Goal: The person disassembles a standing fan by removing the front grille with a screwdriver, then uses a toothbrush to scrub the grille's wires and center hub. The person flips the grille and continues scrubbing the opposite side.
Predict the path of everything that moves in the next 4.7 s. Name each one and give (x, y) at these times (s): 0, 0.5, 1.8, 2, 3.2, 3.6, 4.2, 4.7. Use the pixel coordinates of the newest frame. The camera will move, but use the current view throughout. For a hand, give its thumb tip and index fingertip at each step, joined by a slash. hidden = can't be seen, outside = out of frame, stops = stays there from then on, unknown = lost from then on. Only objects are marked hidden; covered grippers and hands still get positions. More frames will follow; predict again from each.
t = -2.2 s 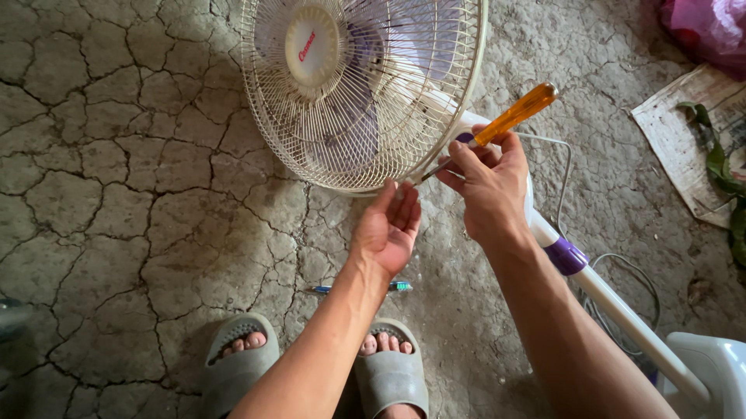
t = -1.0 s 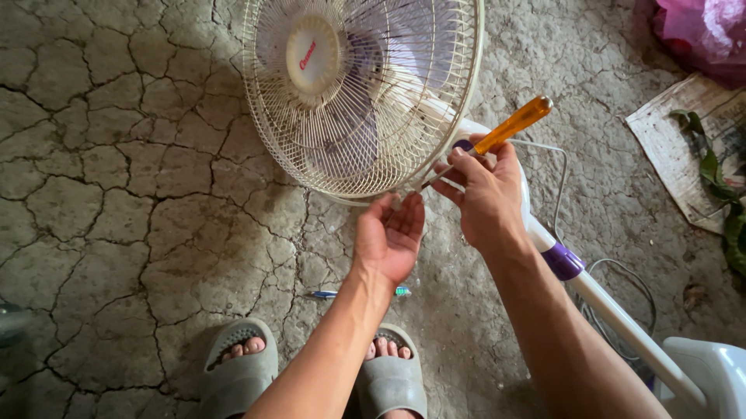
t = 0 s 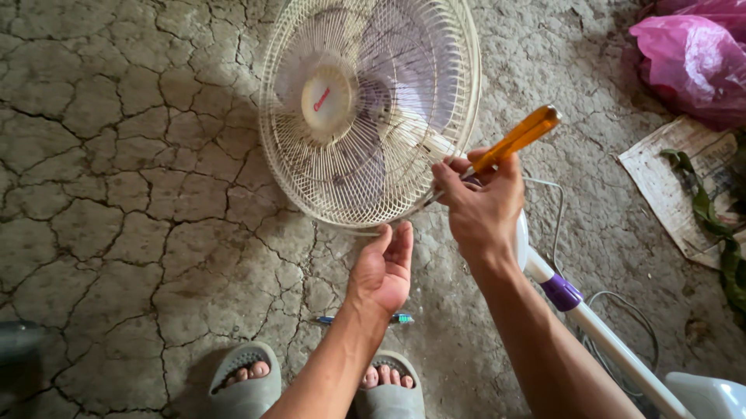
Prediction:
orange-handled screwdriver: (490, 158) (457, 157) (486, 152) (488, 151) (491, 146) (493, 151) (482, 139) (472, 129)
white plastic grille retaining ring: (367, 102) (301, 97) (346, 87) (345, 90) (356, 89) (354, 81) (340, 79) (337, 82)
left hand: (387, 227)/(385, 227) (359, 222)/(358, 222) (371, 213)/(383, 195) (374, 213)/(382, 195) (375, 207)/(374, 192) (373, 200)/(380, 176) (370, 182)/(390, 152) (359, 160)/(383, 134)
right hand: (438, 164)/(470, 154) (407, 167)/(435, 156) (434, 154)/(466, 146) (433, 154)/(466, 146) (436, 148)/(468, 139) (443, 144)/(474, 144) (439, 126)/(463, 133) (502, 115)/(462, 119)

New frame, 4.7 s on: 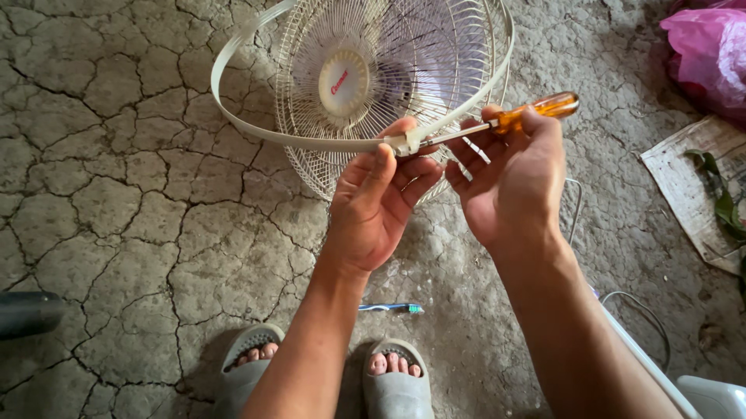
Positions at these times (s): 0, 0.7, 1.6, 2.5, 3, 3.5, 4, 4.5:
orange-handled screwdriver: (499, 123) (502, 125) (453, 143) (468, 146) (470, 137) (465, 139) (467, 143) (461, 148)
left hand: (380, 149)/(406, 124) (372, 153)/(398, 127) (313, 146)/(343, 124) (329, 146)/(355, 122) (332, 148)/(356, 126) (329, 147)/(353, 125) stops
right hand: (532, 110)/(489, 112) (555, 107)/(525, 104) (499, 146)/(498, 137) (519, 147)/(511, 148) (522, 123)/(506, 130) (507, 143)/(506, 128) (502, 161)/(510, 141) (496, 151)/(489, 145)

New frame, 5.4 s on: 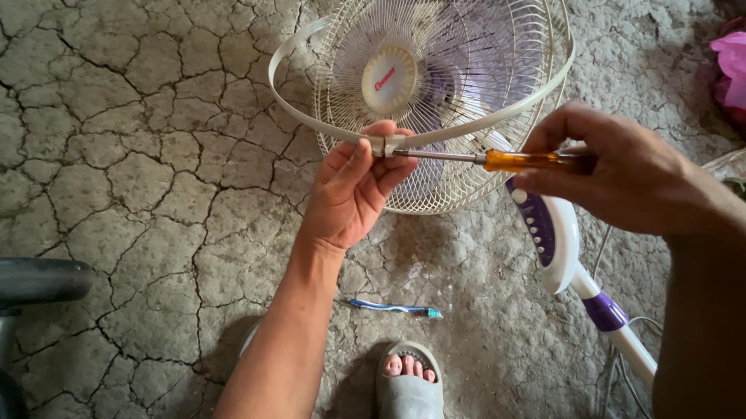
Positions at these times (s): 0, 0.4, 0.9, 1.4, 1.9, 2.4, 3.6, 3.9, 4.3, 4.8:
orange-handled screwdriver: (495, 161) (489, 163) (492, 163) (495, 169) (489, 140) (344, 70) (216, 174) (239, 163) stops
white plastic grille retaining ring: (422, 70) (418, 69) (421, 69) (424, 69) (400, 19) hidden (146, 78) stops
left hand: (362, 146)/(390, 126) (361, 147)/(386, 126) (372, 158)/(389, 127) (375, 158)/(391, 126) (381, 81)/(395, 65) unknown
right hand: (529, 178)/(533, 160) (527, 177)/(523, 178) (522, 178)/(524, 176) (525, 183)/(521, 171) (516, 155)/(490, 146) (332, 78)/(325, 88) (227, 185)/(232, 182) (282, 194)/(282, 187) (505, 98)/(524, 76) (512, 89)/(544, 89)

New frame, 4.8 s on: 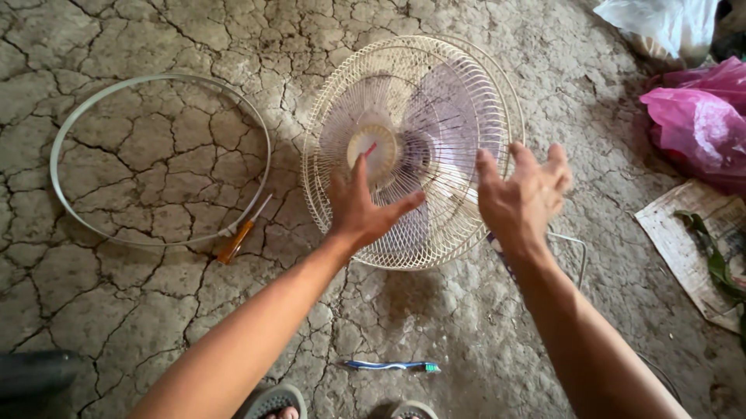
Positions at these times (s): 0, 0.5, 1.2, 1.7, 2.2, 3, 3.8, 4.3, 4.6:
white wire front fan grille: (399, 152) (377, 141) (201, 209) (210, 236) (227, 259) (236, 267) (188, 282) stops
blue and white toothbrush: (393, 365) (393, 365) (386, 364) (381, 362) (393, 321) (273, 282) (250, 308) (267, 252) (254, 258)
left hand: (420, 198)/(366, 149) (373, 164)/(336, 146) (125, 220)/(61, 175) (126, 300)/(95, 281) (149, 332)/(150, 327) (122, 227)/(118, 234) (20, 225)/(47, 251) (27, 232)/(43, 246) (24, 230)/(49, 247)
right hand: (485, 158)/(517, 152) (466, 124)/(472, 119) (193, 331)/(184, 306) (358, 379)/(356, 353) (372, 312)/(365, 304) (289, 292)/(284, 277) (279, 308)/(275, 310) (289, 274)/(286, 287) (259, 285)/(266, 305)

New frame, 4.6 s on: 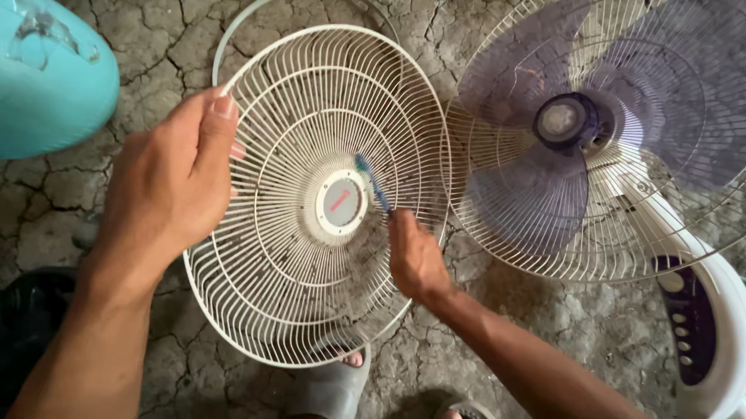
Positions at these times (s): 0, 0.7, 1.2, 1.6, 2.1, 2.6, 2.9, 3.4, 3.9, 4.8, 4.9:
white wire front fan grille: (330, 199) (345, 170) (361, 163) (371, 175) (371, 181) (329, 166) (312, 127) (284, 173) (343, 264) (355, 220) (364, 217)
blue and white toothbrush: (378, 191) (392, 164) (402, 155) (386, 190) (385, 212) (388, 198) (415, 189) (416, 225) (360, 274) (344, 214) (349, 213)
left hand: (224, 107)/(234, 130) (250, 80)/(234, 81) (284, 70)/(258, 80) (300, 89)/(279, 91) (298, 100)/(283, 107) (242, 81)/(259, 85) (189, 90)/(198, 88) (143, 217)/(105, 178) (232, 296)/(210, 256) (301, 225)/(246, 178) (326, 223)/(271, 180)
right hand: (390, 224)/(388, 245) (428, 187)/(427, 171) (443, 181)/(441, 169) (419, 200)/(422, 198) (420, 229)/(417, 224) (412, 226)/(415, 221) (418, 221)/(416, 225) (424, 254)/(431, 245) (391, 308)/(378, 277) (377, 223)/(368, 211) (375, 225)/(367, 210)

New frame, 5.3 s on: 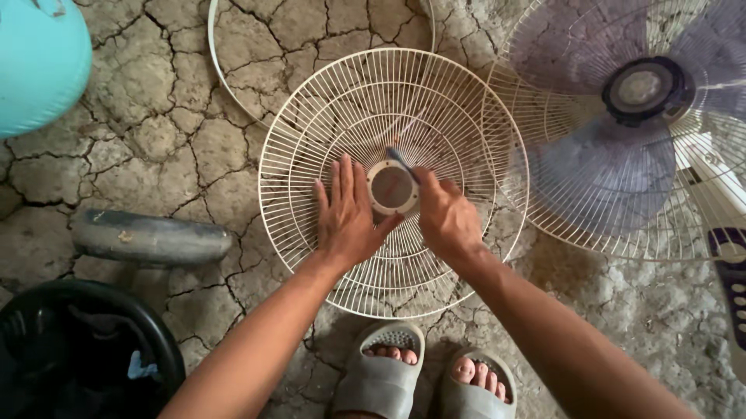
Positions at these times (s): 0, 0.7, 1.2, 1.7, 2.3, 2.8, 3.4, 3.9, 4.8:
blue and white toothbrush: (408, 169) (420, 168) (420, 191) (417, 211) (405, 218) (427, 210) (404, 217) (415, 219) (429, 190)
left hand: (404, 219)/(352, 164) (410, 223)/(352, 161) (396, 236)/(355, 160) (393, 235)/(354, 158) (389, 240)/(356, 156) (397, 249)/(356, 155) (391, 247)/(354, 156) (392, 250)/(353, 157) (400, 244)/(349, 158)
right hand: (428, 195)/(419, 173) (430, 186)/(420, 180) (433, 207)/(424, 199) (433, 221)/(425, 210) (434, 229)/(421, 214) (446, 213)/(437, 209) (430, 213)/(418, 210) (433, 210)/(422, 208) (441, 216)/(442, 187)

